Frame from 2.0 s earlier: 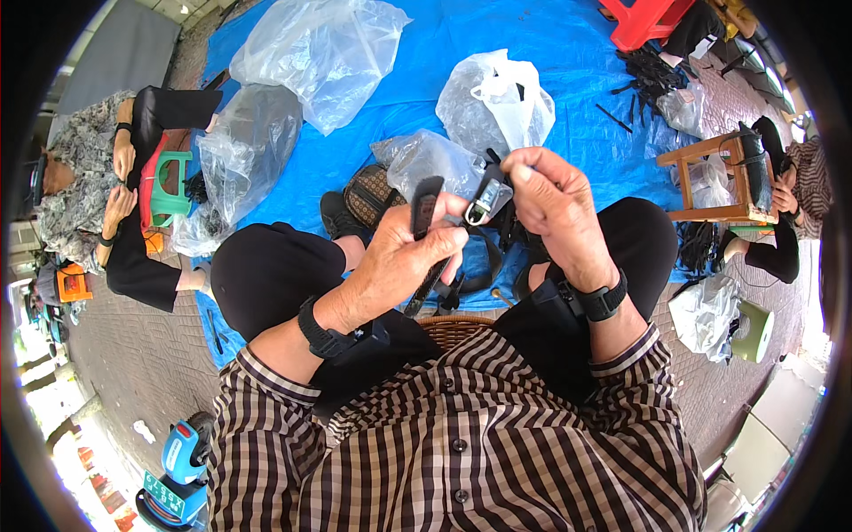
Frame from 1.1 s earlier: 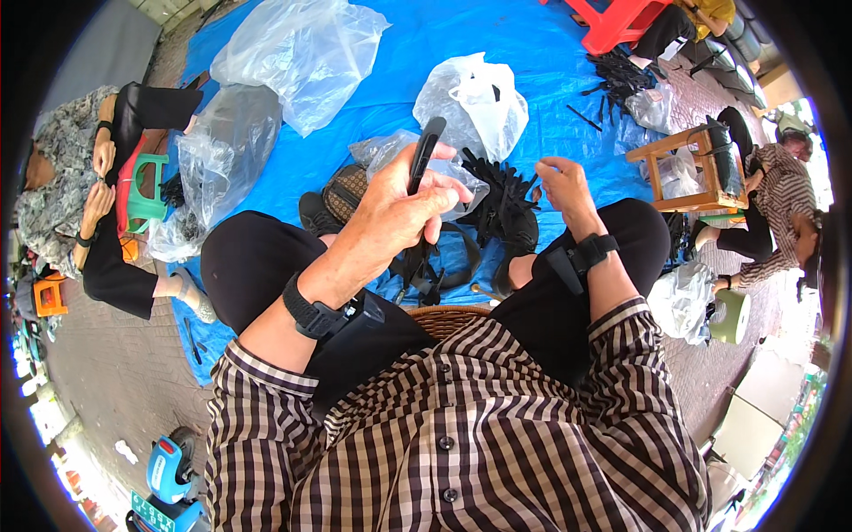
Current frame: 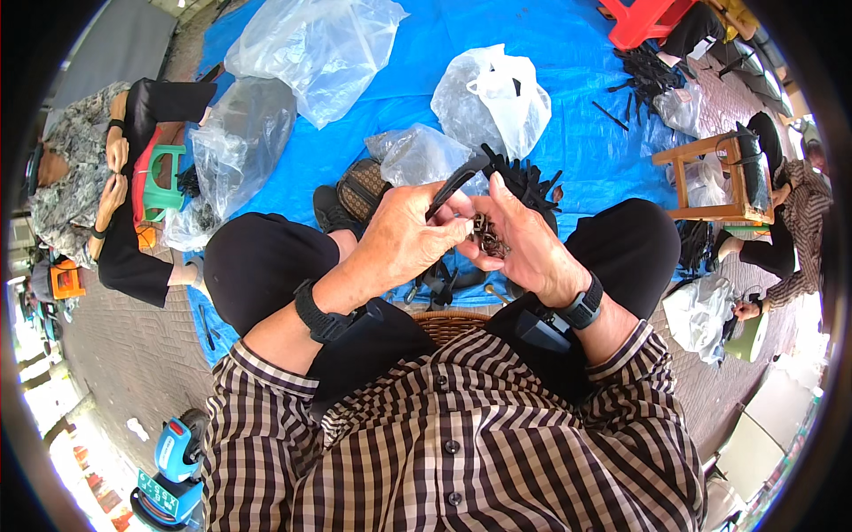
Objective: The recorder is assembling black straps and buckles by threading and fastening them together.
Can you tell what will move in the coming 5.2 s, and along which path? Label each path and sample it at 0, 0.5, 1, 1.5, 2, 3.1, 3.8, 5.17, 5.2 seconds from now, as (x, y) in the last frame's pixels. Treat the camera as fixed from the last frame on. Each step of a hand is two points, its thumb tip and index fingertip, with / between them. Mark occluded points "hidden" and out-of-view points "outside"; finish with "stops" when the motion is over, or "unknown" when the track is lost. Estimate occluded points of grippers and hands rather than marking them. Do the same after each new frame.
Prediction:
black strap: (442, 199) (447, 218) (431, 187) (434, 189) (432, 181) (436, 186) stops
handful of metal buckles: (489, 238) (487, 242) (499, 232) (498, 235) (514, 216) hidden hidden hidden hidden
left hand: (467, 227)/(468, 221) (463, 233)/(463, 230) (460, 200)/(462, 210) (465, 203)/(467, 212) (460, 193)/(465, 201) (465, 210)/(467, 221) (472, 217)/(472, 234) (475, 201)/(479, 213) (476, 202)/(480, 212)
right hand: (501, 171)/(447, 215) (491, 182)/(460, 226) (497, 179)/(469, 207) (485, 189)/(473, 213) (509, 172)/(500, 203) (481, 213)/(473, 212) (477, 199)/(466, 188) (488, 222)/(478, 188) (489, 222)/(479, 187)

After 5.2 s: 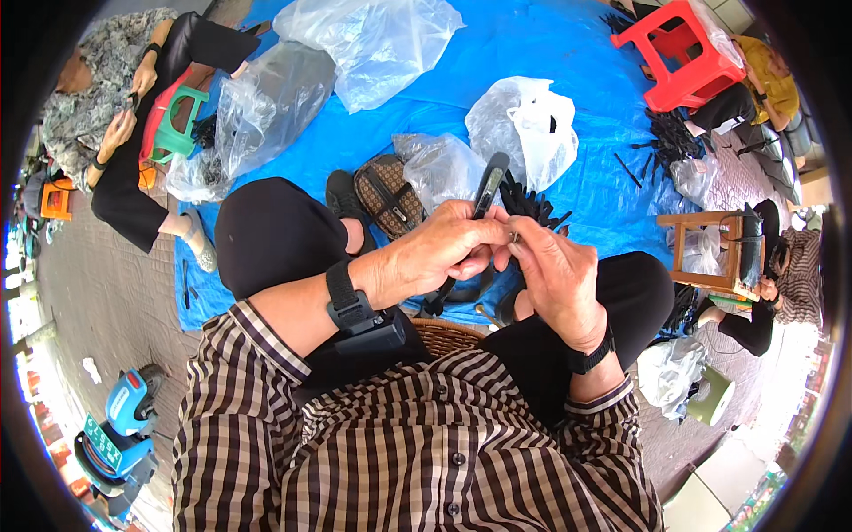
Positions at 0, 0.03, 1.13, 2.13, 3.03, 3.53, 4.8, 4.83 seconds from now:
black strap: (483, 202) (483, 199) (508, 247) (517, 243) (520, 243) (526, 242) (496, 243) (497, 243)
small metal buckle: (514, 238) (519, 234) (549, 215) (551, 228) (530, 238) (529, 241) (506, 246) (507, 245)
left hand: (513, 224)/(512, 236) (513, 225)/(512, 235) (511, 253)/(519, 268) (512, 247)/(515, 268) (519, 243)/(514, 266) (518, 243)/(514, 268) (499, 232)/(481, 254) (500, 229)/(481, 253)
right hand: (518, 246)/(521, 213) (519, 246)/(522, 213) (552, 223)/(553, 200) (555, 236)/(544, 215) (541, 248)/(536, 228) (535, 249)/(531, 229) (497, 263)/(506, 244) (498, 261)/(506, 239)

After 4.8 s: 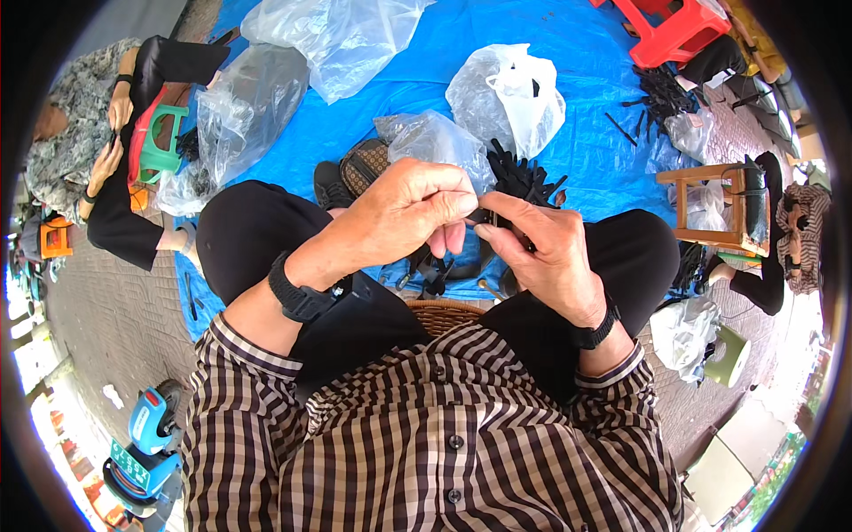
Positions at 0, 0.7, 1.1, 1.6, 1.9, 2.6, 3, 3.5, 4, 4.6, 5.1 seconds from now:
black strap: (478, 215) (483, 220) (482, 223) (483, 228) (486, 237) (484, 240) (481, 245) (491, 248) (477, 255) (483, 270) (478, 269)
handful of metal buckles: hidden (537, 247) (540, 249) (541, 250) (543, 253) (545, 260) (541, 267) (552, 266) hidden hidden hidden
small metal buckle: (490, 217) (502, 225) (501, 228) (498, 231) (482, 236) (499, 243) (494, 249) (506, 248) (486, 258) (492, 272) (484, 273)
left hand: (478, 201)/(462, 228) (474, 194)/(452, 227) (472, 194)/(454, 231) (472, 209)/(453, 232) (482, 230)/(459, 245) (476, 216)/(467, 253) (477, 220)/(463, 254) (485, 241)/(474, 263) (485, 242)/(463, 264) (475, 266)/(469, 278) (467, 273)/(457, 278)
right hand: (482, 235)/(488, 210) (486, 241)/(495, 211) (486, 249)/(495, 212) (488, 249)/(495, 214) (483, 251)/(489, 227) (487, 263)/(490, 226) (486, 266)/(489, 228) (497, 269)/(504, 233) (480, 268)/(491, 240) (485, 289)/(493, 249) (482, 282)/(489, 252)

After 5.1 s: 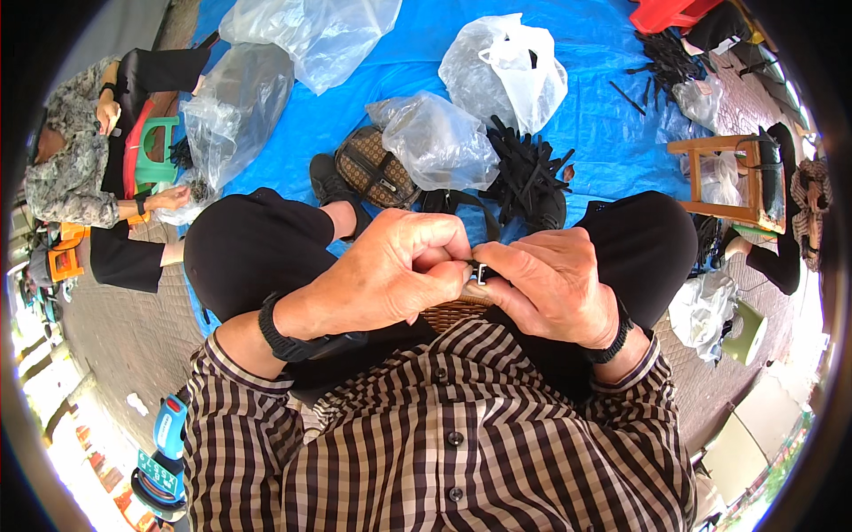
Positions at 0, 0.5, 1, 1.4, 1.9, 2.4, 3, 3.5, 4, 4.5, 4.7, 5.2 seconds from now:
black strap: (474, 270) (489, 257) (473, 244) (483, 246) (471, 256) (487, 248) (477, 245) (485, 235) (477, 242) (475, 257) (479, 263) (486, 279)
handful of metal buckles: hidden (545, 258) (531, 244) (538, 253) (536, 257) (534, 261) (526, 241) (525, 247) (542, 262) hidden hidden hidden
small metal buckle: (481, 274) (479, 265) (473, 249) (477, 246) (474, 257) (474, 249) (474, 250) (475, 233) (497, 242) (484, 258) (492, 261) (501, 278)
left hand: (462, 275)/(452, 281) (462, 268)/(446, 273) (465, 248)/(457, 257) (467, 245)/(458, 260) (461, 254)/(455, 263) (460, 248)/(455, 254) (463, 248)/(454, 258) (464, 233)/(461, 250) (459, 234)/(461, 252) (471, 254)/(455, 273) (471, 270)/(459, 284) (476, 296)/(468, 295)
right hand: (480, 282)/(484, 251) (491, 275)/(489, 256) (482, 251)/(488, 241) (484, 275)/(486, 249) (482, 269)/(485, 242) (490, 263)/(489, 238) (481, 251)/(485, 239) (474, 255)/(481, 222) (490, 258)/(493, 229) (482, 270)/(483, 243) (488, 277)/(485, 248) (486, 294)/(494, 260)

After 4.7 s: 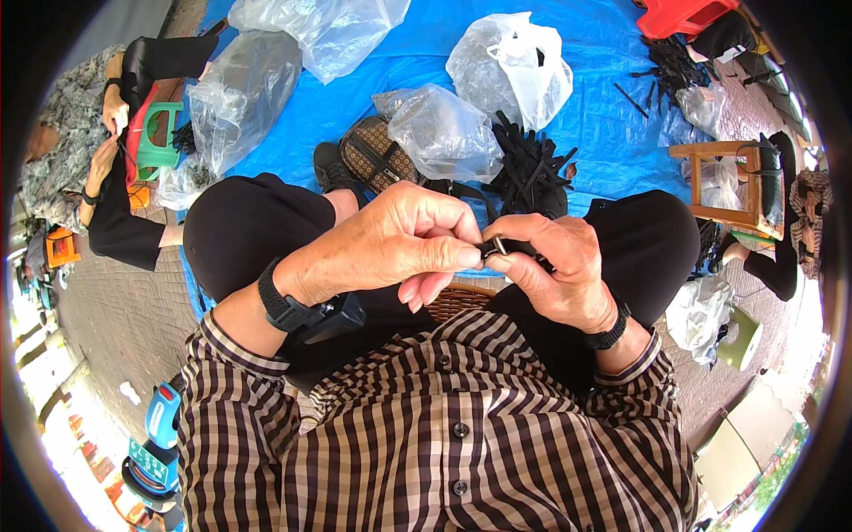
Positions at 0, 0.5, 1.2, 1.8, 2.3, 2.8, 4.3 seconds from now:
black strap: (487, 247) (494, 263) (492, 276) (491, 276) (491, 276) (482, 267) (483, 268)
small metal buckle: (499, 246) (509, 262) (508, 283) (503, 283) (500, 281) (489, 271) (491, 271)
left hand: (480, 252)/(467, 267) (484, 279)/(476, 278) (487, 288)/(478, 289) (484, 281)/(478, 290) (484, 277)/(474, 288) (473, 270)/(467, 281) (462, 264)/(462, 274)
right hand: (494, 263)/(494, 233) (493, 278)/(502, 244) (497, 292)/(509, 260) (494, 296)/(502, 262) (494, 294)/(500, 258) (488, 285)/(493, 250) (488, 284)/(494, 251)

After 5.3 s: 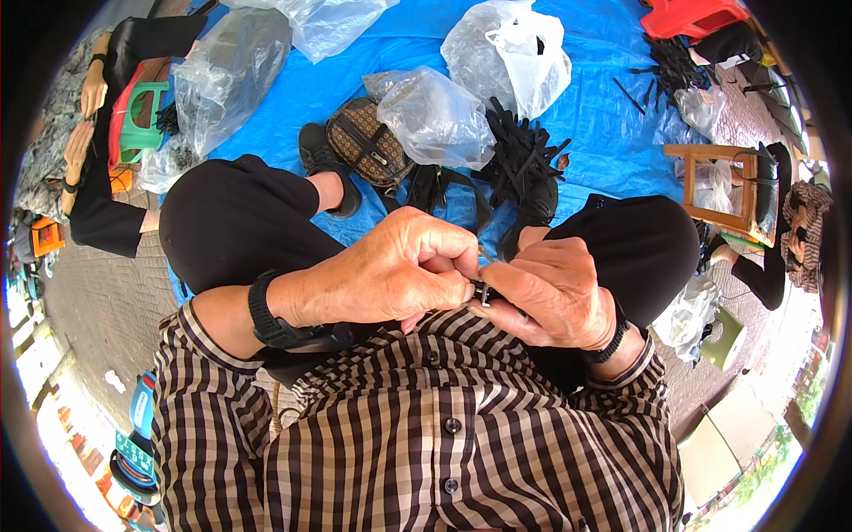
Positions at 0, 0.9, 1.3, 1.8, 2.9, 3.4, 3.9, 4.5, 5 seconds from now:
black strap: (477, 287) (480, 262) (492, 265) hidden (489, 288) (473, 309) (479, 314) (477, 299) (471, 295)
small metal buckle: (485, 294) (480, 272) (483, 266) hidden (505, 292) (480, 317) (490, 317) (484, 307) (476, 300)
left hand: (465, 287)/(460, 298) (462, 266)/(453, 276) (470, 264)/(456, 274) (464, 265)/(456, 272) (481, 289)/(470, 302) (457, 308)/(463, 317) (474, 314)/(457, 327) (473, 298)/(458, 312) (463, 292)/(461, 304)
right hand: (485, 302)/(494, 273) (482, 279)/(492, 264) (489, 283)/(496, 261) (482, 279)/(484, 265) (494, 308)/(501, 268) (477, 320)/(489, 297) (485, 327)/(491, 294) (484, 314)/(485, 278) (484, 303)/(493, 287)

